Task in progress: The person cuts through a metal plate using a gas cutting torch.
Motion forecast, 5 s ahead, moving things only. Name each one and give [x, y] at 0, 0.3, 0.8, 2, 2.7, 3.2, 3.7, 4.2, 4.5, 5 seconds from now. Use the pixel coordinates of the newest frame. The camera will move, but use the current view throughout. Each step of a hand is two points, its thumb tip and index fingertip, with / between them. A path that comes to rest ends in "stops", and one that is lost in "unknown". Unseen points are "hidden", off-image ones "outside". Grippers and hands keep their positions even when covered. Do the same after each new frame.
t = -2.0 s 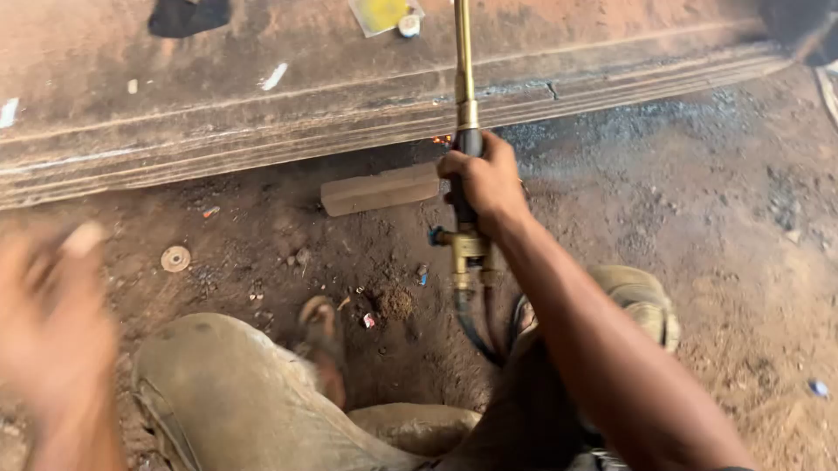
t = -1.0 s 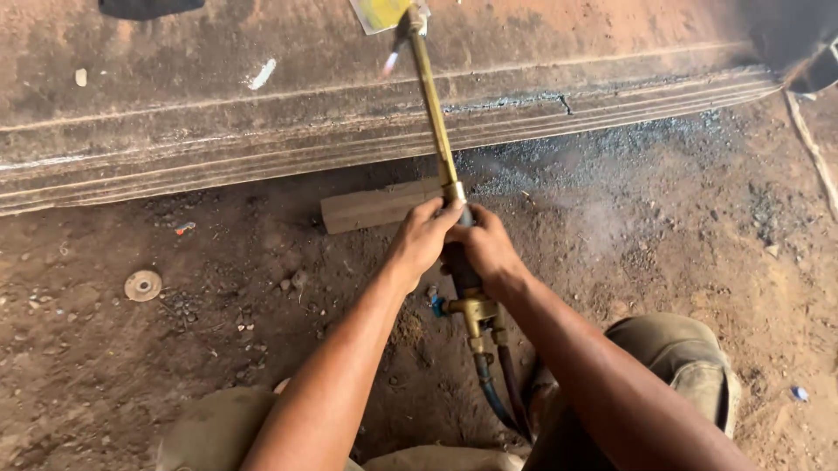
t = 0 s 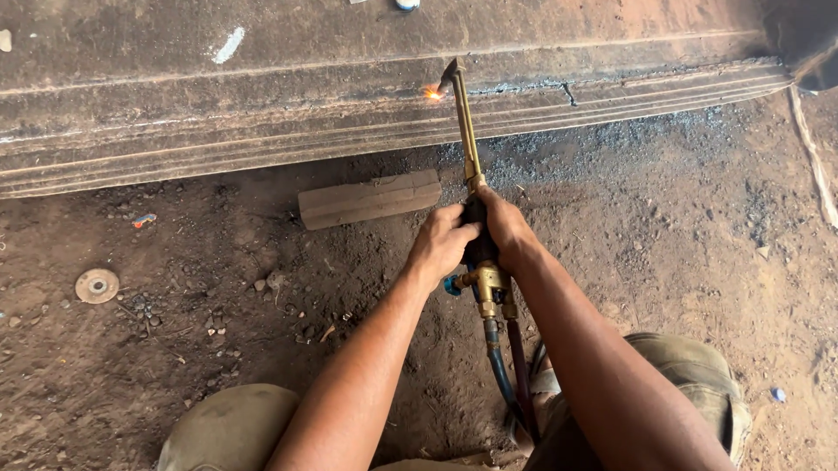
left hand: [474, 227]/[476, 219] [471, 227]/[472, 220] [473, 225]/[476, 213] [474, 219]/[478, 208] [472, 219]/[477, 207] [474, 219]/[478, 207] [474, 223]/[477, 211] [478, 212]/[478, 209] stops

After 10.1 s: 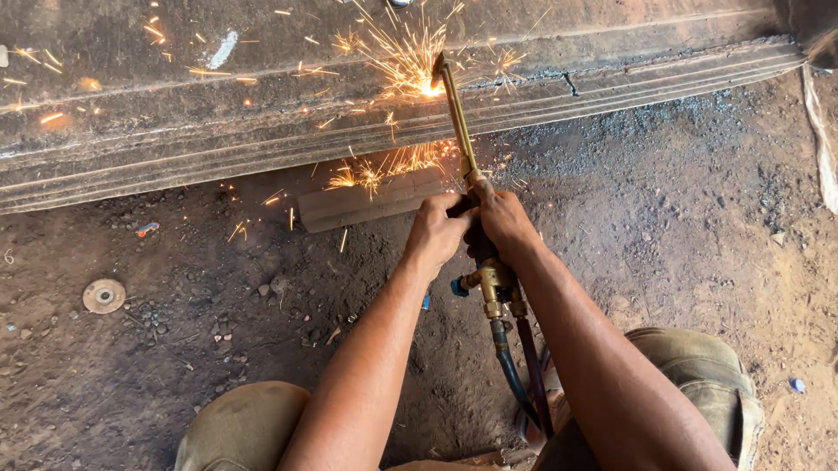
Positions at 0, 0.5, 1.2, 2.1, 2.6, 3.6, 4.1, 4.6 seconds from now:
left hand: [465, 221]/[472, 205] [470, 217]/[475, 206] [471, 215]/[475, 206] [478, 211]/[478, 204] stops

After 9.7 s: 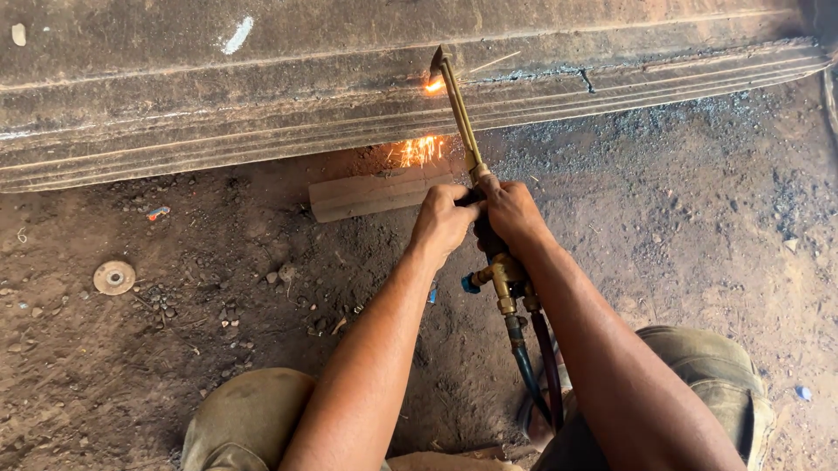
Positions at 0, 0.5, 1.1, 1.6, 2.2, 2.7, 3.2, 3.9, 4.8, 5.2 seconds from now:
left hand: [483, 207]/[482, 204] [479, 208]/[479, 201] [473, 212]/[474, 197] [474, 211]/[475, 202] [473, 212]/[473, 196] [471, 214]/[467, 193] [472, 211]/[468, 190] [472, 211]/[467, 191] [474, 209]/[477, 202] [472, 208]/[478, 203]

